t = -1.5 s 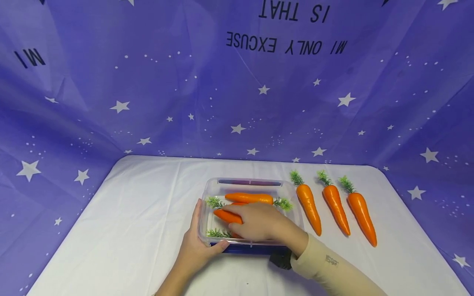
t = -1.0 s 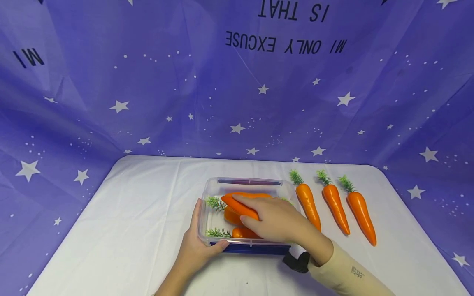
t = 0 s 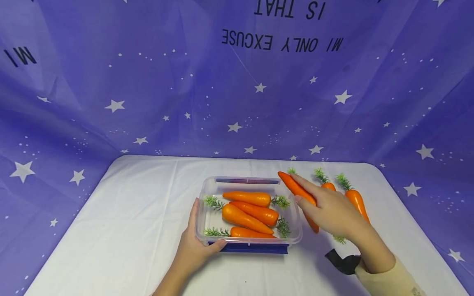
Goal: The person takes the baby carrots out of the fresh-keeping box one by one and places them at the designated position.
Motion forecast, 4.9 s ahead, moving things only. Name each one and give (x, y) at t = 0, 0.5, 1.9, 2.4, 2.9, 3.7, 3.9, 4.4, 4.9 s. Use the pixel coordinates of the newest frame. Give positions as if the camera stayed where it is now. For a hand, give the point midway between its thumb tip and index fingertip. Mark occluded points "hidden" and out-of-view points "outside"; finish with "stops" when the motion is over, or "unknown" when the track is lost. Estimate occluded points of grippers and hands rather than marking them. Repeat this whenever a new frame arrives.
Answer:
orange toy carrot with green top: (301, 192) (322, 194) (319, 203) (318, 203) (318, 203) (322, 209) stops
orange toy carrot with green top: (245, 219) (245, 219) (245, 219) (245, 219) (245, 219) (245, 219) (245, 219) (245, 219) (235, 216)
right hand: (291, 187) (311, 186) (315, 199) (315, 202) (315, 201) (274, 185) (257, 192) (238, 203) (228, 209)

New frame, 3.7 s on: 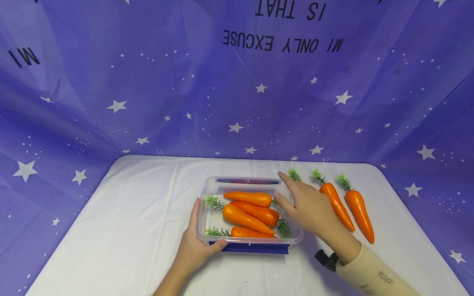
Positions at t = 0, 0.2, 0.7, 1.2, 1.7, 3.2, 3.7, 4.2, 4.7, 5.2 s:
orange toy carrot with green top: (245, 218) (245, 218) (245, 218) (239, 215) (238, 216) (236, 214) (237, 211) (239, 207) (243, 206) (247, 207)
right hand: (275, 185) (258, 192) (238, 203) (229, 209) (226, 211) (223, 210) (223, 207) (225, 204) (228, 201) (236, 202)

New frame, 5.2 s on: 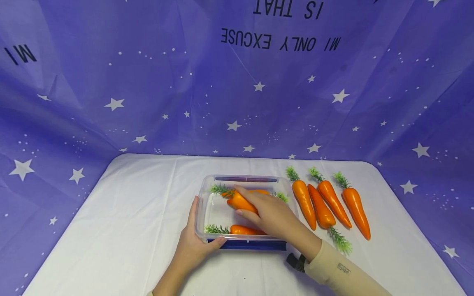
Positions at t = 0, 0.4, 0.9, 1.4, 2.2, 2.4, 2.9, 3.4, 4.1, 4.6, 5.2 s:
orange toy carrot with green top: (246, 205) (257, 205) (285, 205) (310, 213) (312, 233) (312, 236) (313, 238) (314, 241) (315, 244) (315, 244) (320, 253)
right hand: (234, 199) (245, 198) (274, 196) (301, 201) (307, 219) (304, 221) (304, 224) (303, 227) (302, 229) (305, 228) (304, 217)

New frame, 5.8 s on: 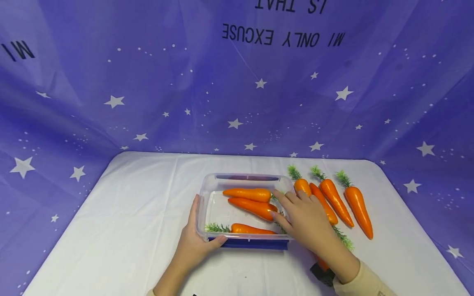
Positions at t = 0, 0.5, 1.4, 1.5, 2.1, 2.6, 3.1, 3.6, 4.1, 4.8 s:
orange toy carrot with green top: (251, 229) (251, 229) (251, 229) (248, 229) (247, 229) (249, 228) (252, 228) (254, 223) (269, 206) (310, 215)
right hand: (270, 204) (244, 215) (236, 224) (236, 223) (235, 224) (234, 227) (234, 226) (235, 217) (254, 198) (297, 204)

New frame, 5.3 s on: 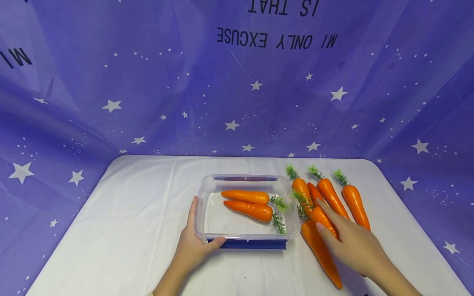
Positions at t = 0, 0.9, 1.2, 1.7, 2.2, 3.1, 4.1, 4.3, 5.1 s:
orange toy carrot with green top: (328, 227) (343, 249) (343, 251) (343, 251) (343, 253) (344, 256) stops
right hand: (316, 213) (330, 233) (329, 241) (331, 241) (333, 242) (333, 246) (319, 211) (305, 203) (249, 199)

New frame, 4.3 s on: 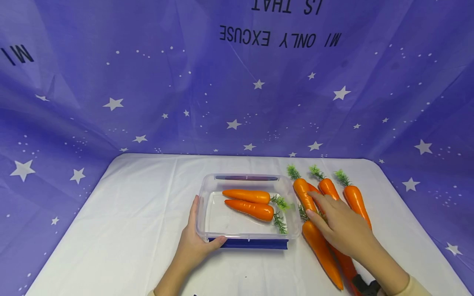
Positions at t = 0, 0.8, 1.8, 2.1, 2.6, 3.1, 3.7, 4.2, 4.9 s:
right hand: (306, 203) (250, 198) (237, 212) (236, 214) (236, 212) (236, 211) (236, 211) (234, 209) (245, 196)

